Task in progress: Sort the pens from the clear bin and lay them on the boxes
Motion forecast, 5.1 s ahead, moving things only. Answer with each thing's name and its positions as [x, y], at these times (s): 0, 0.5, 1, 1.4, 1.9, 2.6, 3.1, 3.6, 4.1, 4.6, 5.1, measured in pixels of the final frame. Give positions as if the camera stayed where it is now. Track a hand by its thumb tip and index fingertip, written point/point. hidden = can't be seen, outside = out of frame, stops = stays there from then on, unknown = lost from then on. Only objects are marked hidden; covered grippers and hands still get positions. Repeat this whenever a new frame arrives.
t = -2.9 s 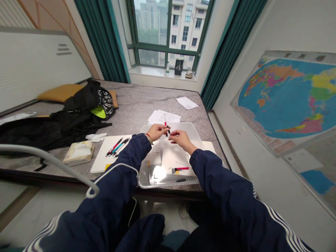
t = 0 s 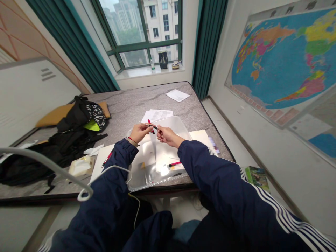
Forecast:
black pen grip section: [156, 127] [155, 127] [153, 127] [153, 127] [156, 123] [163, 122] [164, 123] [158, 128] [157, 128] [157, 133] [156, 133]
left hand: [154, 128]/[155, 128] [154, 127]/[155, 127] [153, 125]/[153, 127] [154, 127]/[156, 128] [154, 128]/[154, 128] [152, 126]/[152, 123] [151, 126]/[153, 123] [154, 130]/[156, 127] [154, 130]/[155, 127] [152, 130]/[150, 122] [147, 122]/[148, 119]
right hand: [158, 124]/[159, 132] [157, 123]/[158, 132] [155, 125]/[154, 129] [153, 128]/[156, 129] [157, 127]/[161, 126] [165, 123]/[167, 123] [167, 123]/[169, 123] [162, 127]/[163, 126] [159, 129]/[160, 127] [156, 136]/[156, 133] [153, 140]/[153, 137]

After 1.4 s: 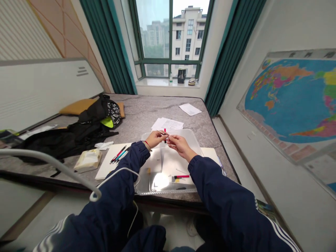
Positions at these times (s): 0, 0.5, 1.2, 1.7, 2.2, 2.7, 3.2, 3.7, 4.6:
red pen barrel: [165, 132] [163, 132] [164, 132] [163, 132] [164, 137] [164, 137] [164, 137] [164, 136] [167, 143]
black pen grip section: [167, 136] [171, 133] [177, 133] [178, 134] [171, 137] [170, 137] [169, 142] [168, 141] [166, 146]
left hand: [169, 136]/[169, 137] [168, 137]/[167, 137] [166, 134]/[166, 132] [165, 134]/[167, 132] [167, 139]/[169, 136] [167, 139]/[168, 136] [165, 138]/[165, 130] [163, 130]/[163, 127] [170, 150]/[168, 150]
right hand: [168, 137]/[169, 138] [171, 136]/[174, 136] [179, 134]/[181, 134] [181, 134]/[182, 135] [175, 137]/[176, 136] [172, 139]/[173, 137] [168, 145]/[168, 141] [165, 148]/[164, 144] [165, 145]/[166, 144]

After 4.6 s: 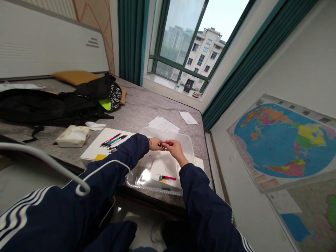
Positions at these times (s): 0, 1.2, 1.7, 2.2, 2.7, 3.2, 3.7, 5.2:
red pen barrel: [164, 143] hidden hidden hidden hidden hidden hidden [170, 133]
black pen grip section: [162, 145] [163, 139] [162, 140] [163, 140] [164, 140] hidden hidden [176, 139]
red pen barrel with dark end: [169, 178] [165, 175] [164, 171] [164, 166] [163, 165] [165, 163] stops
left hand: [165, 150]/[162, 149] [166, 142]/[161, 144] [165, 143]/[161, 145] [166, 144]/[162, 146] [167, 144]/[162, 146] [166, 144]/[162, 146] [166, 143]/[164, 146] [168, 137]/[162, 134]
right hand: [162, 144]/[163, 144] [172, 180]/[170, 176] [172, 175]/[169, 174] [171, 171]/[169, 171] [165, 171]/[163, 169] [168, 135]/[168, 136] [165, 137]/[163, 137] [178, 132]/[176, 133]

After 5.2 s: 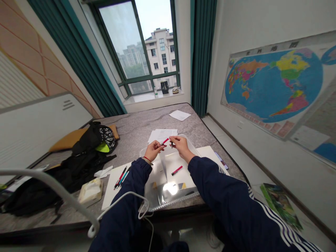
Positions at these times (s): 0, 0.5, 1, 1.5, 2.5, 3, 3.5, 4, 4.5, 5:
red pen barrel: [165, 142] [164, 145] [161, 146] [166, 150] [163, 148] [164, 150] [165, 151] stops
black pen grip section: [172, 144] [170, 148] hidden hidden [161, 145] [162, 147] [163, 148] stops
left hand: [165, 147]/[158, 147] [166, 149]/[160, 148] [165, 149]/[164, 148] [169, 155]/[171, 153] [166, 151]/[167, 149] [165, 152]/[166, 150] [167, 154]/[168, 151] stops
right hand: [169, 137]/[169, 139] [166, 142]/[166, 143] [165, 145]/[165, 146] [165, 144]/[166, 142] [164, 181]/[167, 176] [178, 183]/[175, 178] [177, 186]/[173, 183] [170, 163]/[168, 164] [165, 151]/[165, 151] [167, 146]/[167, 146]

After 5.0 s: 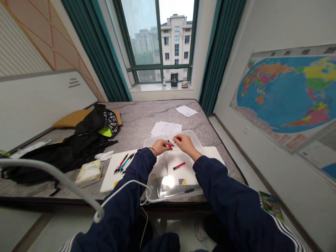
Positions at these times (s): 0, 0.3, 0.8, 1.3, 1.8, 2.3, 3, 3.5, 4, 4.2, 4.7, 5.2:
red pen barrel: [170, 146] [172, 148] [168, 140] [167, 139] [168, 143] stops
black pen grip section: [169, 142] [172, 142] [177, 141] [176, 141] hidden hidden hidden [174, 143] [173, 141] [172, 141] [174, 144] [173, 144]
left hand: [172, 149]/[173, 147] [173, 153]/[174, 152] [173, 143]/[173, 141] [170, 142]/[170, 140] [171, 146]/[170, 144] [171, 149]/[170, 147] [172, 149]/[171, 148] [170, 147]/[170, 148] [171, 143]/[170, 144] [171, 142]/[171, 142] [171, 145]/[171, 144] [171, 146]/[170, 144]
right hand: [174, 139]/[172, 140] [171, 144]/[170, 143] [176, 135]/[175, 137] [174, 142]/[173, 142] [178, 145]/[177, 145] [179, 148]/[177, 148] [172, 145]/[174, 143] [173, 146]/[173, 141] [172, 143]/[173, 140] [174, 139]/[176, 142] [176, 144]/[177, 146] [174, 142]/[176, 147]

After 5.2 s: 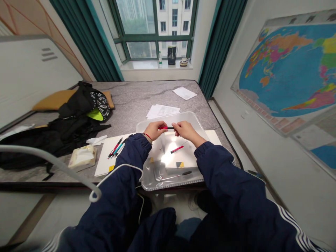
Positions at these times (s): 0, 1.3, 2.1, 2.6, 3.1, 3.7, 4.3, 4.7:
red pen barrel: [165, 128] [162, 129] [165, 132] [167, 137] [168, 137] [169, 128] [165, 125] [167, 125]
black pen grip section: [171, 127] [167, 125] [166, 123] [166, 127] [165, 131] [176, 127] [168, 121] [170, 119]
left hand: [168, 130]/[167, 128] [165, 130]/[165, 129] [167, 129]/[166, 128] [169, 133]/[168, 127] [170, 137]/[166, 133] [168, 131]/[168, 127] stops
right hand: [172, 125]/[174, 131] [162, 165]/[162, 163] [168, 180]/[164, 178] [164, 170]/[166, 170] unknown

